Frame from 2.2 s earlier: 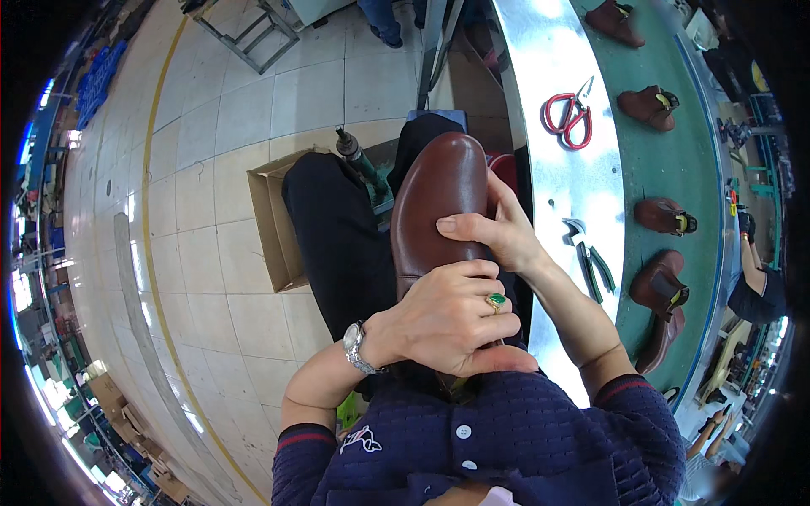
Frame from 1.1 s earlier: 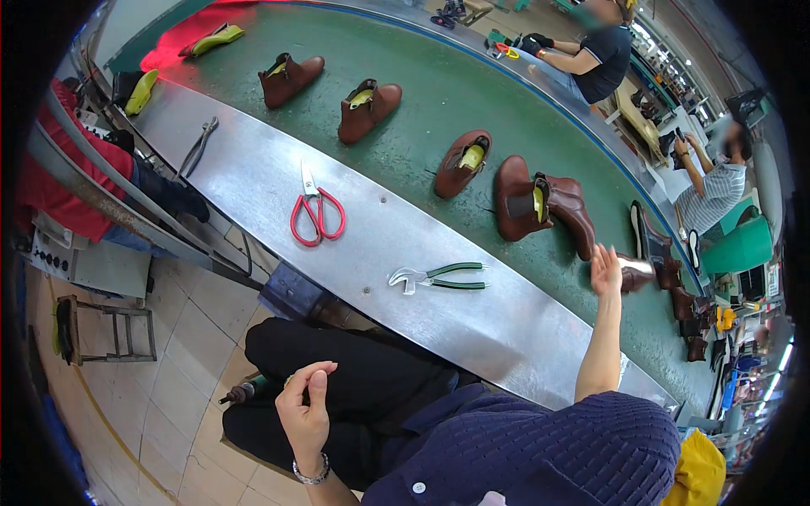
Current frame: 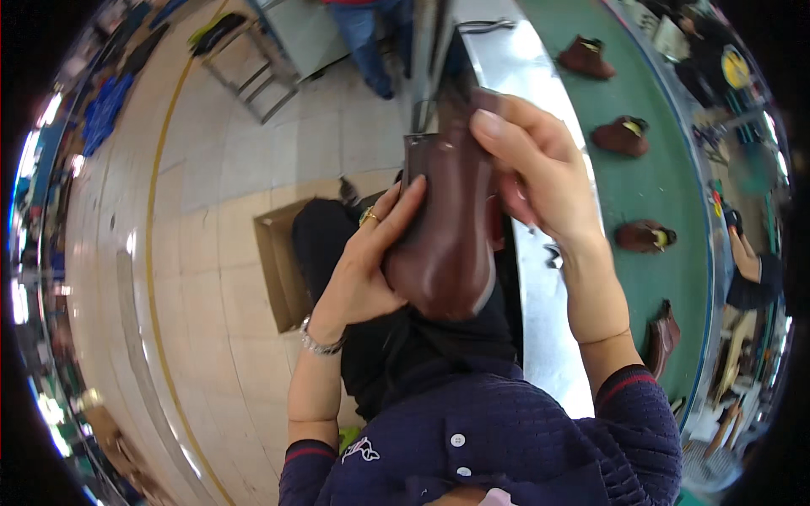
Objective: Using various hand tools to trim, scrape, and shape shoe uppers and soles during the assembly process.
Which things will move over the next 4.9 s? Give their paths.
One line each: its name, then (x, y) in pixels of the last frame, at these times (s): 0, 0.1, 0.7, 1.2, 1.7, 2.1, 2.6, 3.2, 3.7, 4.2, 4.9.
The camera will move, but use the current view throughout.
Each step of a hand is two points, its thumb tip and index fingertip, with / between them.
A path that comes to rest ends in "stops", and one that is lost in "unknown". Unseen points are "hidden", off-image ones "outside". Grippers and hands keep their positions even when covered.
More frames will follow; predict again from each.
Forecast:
brown leather ankle boot: (445, 221) (406, 219) (377, 242) (452, 279) (450, 275) (392, 272) (401, 277) (396, 282) (393, 277) (389, 270) (388, 265)
green-handled lasting pliers: (554, 257) (554, 257) (554, 257) (554, 257) (554, 257) (555, 268) (556, 281) (451, 299) (440, 280) (446, 293) (490, 264)
left hand: (440, 280)/(424, 183) (421, 283)/(381, 196) (397, 297)/(349, 233) (456, 337)/(422, 248) (465, 279)/(437, 242) (365, 269)/(379, 215) (391, 243)/(392, 229) (381, 245)/(388, 231) (376, 238)/(385, 228) (362, 230)/(380, 222) (359, 281)/(357, 229)
right hand: (485, 128)/(476, 150) (420, 140)/(404, 143) (528, 249)/(535, 223) (479, 282)/(473, 267) (478, 280)/(480, 276) (509, 264)/(514, 244) (558, 269)/(549, 260) (423, 294)/(455, 320) (413, 296)/(467, 291) (410, 279)/(448, 314) (460, 245)/(479, 279)

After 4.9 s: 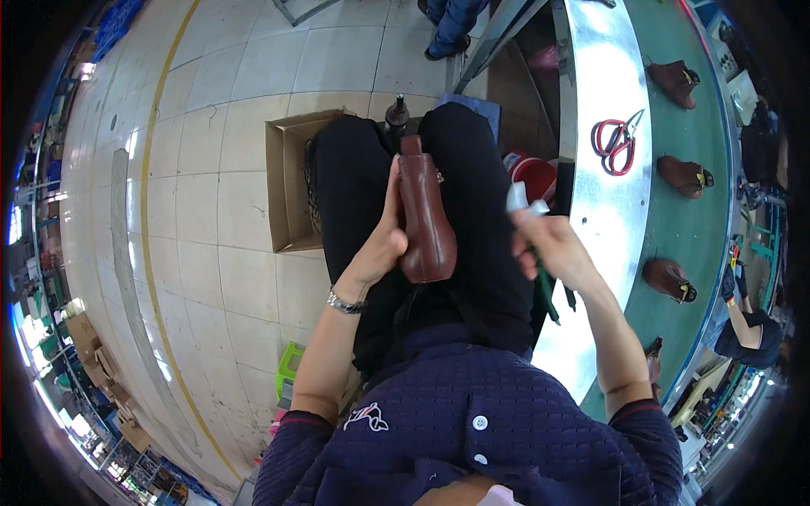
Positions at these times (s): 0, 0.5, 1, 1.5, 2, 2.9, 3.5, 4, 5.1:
brown leather ankle boot: (425, 218) (407, 199) (354, 183) (397, 167) (408, 161) (415, 156) (423, 159) (420, 163) (392, 166)
brown leather ankle boot: (668, 280) (668, 280) (672, 234) (683, 213) stops
green-handled lasting pliers: (538, 247) (592, 239) (592, 239) (596, 238) (566, 219) (443, 107) (414, 69) (416, 24) (600, 251)
black zip tie: hidden hidden (312, 177) (377, 117) (396, 123) (408, 122) (411, 124) (405, 121) (361, 111)
left hand: (396, 240)/(394, 165) (420, 274)/(381, 183) (297, 150)/(334, 140) (363, 98)/(384, 115) (383, 85)/(389, 67) (393, 86)/(396, 66) (389, 86)/(395, 70) (388, 90)/(392, 71) (383, 165)/(362, 184)
right hand: (516, 219)/(522, 259) (644, 250)/(669, 255) (687, 235)/(692, 242) (593, 242)/(620, 227) (561, 228)/(552, 185) (451, 141)/(451, 96) (445, 93)/(413, 34) (430, 80)/(388, 9) (605, 184)/(616, 183)

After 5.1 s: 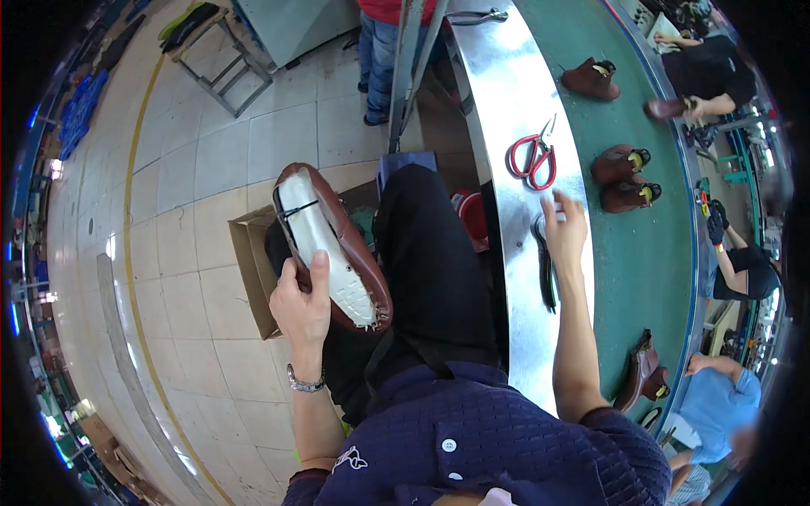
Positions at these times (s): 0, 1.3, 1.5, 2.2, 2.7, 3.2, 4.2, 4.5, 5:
brown leather ankle boot: (332, 250) (341, 245) (335, 246) (341, 253) (383, 168) (392, 155) (373, 164) (377, 161) (366, 170)
green-handled lasting pliers: (544, 259) (544, 259) (544, 259) (544, 259) (547, 278) (444, 155) (446, 93) (456, 93) (420, 120)
red-handled scissors: (534, 157) (427, 276) (516, 219) (548, 197) stops
black zip tie: (296, 210) (313, 200) hidden hidden hidden hidden hidden hidden hidden
left hand: (322, 254)/(313, 270) (306, 211)/(295, 193) (293, 209)/(291, 204) (330, 259)/(312, 214) (397, 143)/(391, 125) (395, 172)/(367, 124) (403, 182)/(382, 136) stops
right hand: (543, 202)/(555, 197) (400, 276)/(423, 311) (504, 235)/(524, 235) (544, 265)/(562, 254) (549, 266)/(536, 257) (442, 161)/(425, 120) (440, 137)/(426, 89) (438, 130)/(430, 86) (433, 145)/(413, 94)

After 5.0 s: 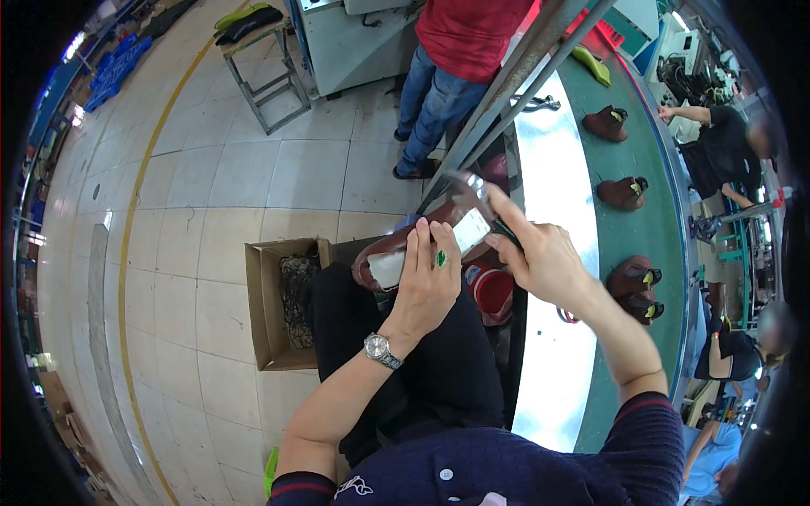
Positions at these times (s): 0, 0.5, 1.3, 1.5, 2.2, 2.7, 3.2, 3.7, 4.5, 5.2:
brown leather ankle boot: (424, 248) (433, 243) (442, 238) (438, 243) (371, 316) (400, 312) (391, 316) (394, 318) (394, 318) (398, 311)
green-handled lasting pliers: (490, 218) (484, 230) (438, 246) (438, 236) (462, 322) (415, 335) (406, 333) (383, 284) (378, 330) (387, 370)
left hand: (453, 262)/(444, 226) (433, 267)/(425, 221) (405, 282)/(398, 237) (406, 282)/(396, 238) (360, 314)/(343, 309) (387, 333)/(366, 316) (373, 291)/(372, 258) (388, 306)/(377, 265) (382, 332)/(372, 292) (411, 365)/(412, 340)
right hand: (497, 244)/(490, 192) (495, 249)/(482, 195) (455, 266)/(446, 208) (442, 272)/(438, 209) (468, 342)/(454, 294) (444, 356)/(403, 316) (442, 345)/(386, 303) (411, 299)/(360, 262) (415, 343)/(351, 304) (429, 361)/(356, 354)

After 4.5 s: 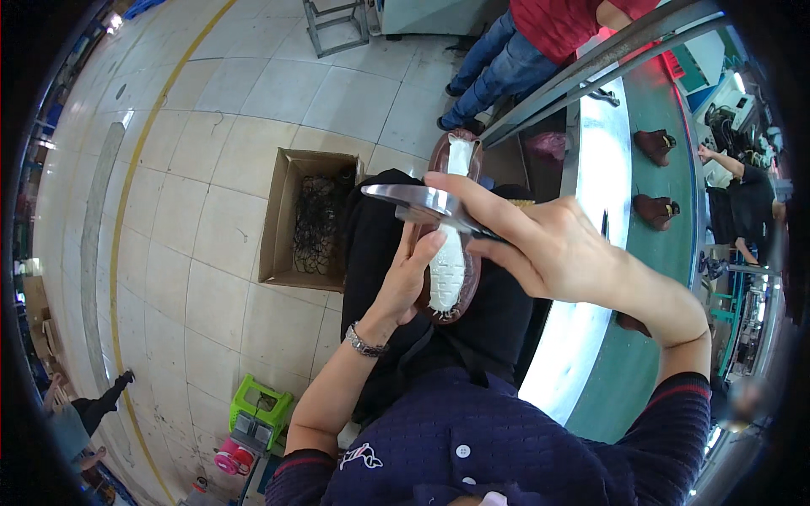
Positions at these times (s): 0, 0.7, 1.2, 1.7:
green-handled lasting pliers: (462, 219) (457, 266) (453, 289) (459, 272)
left hand: (441, 238)/(429, 203) (460, 283)/(461, 259) (459, 289)/(465, 269) (465, 301)/(468, 283)
right hand: (486, 247)/(441, 184) (492, 273)/(432, 240) (496, 292)/(444, 246) (509, 292)/(457, 251)

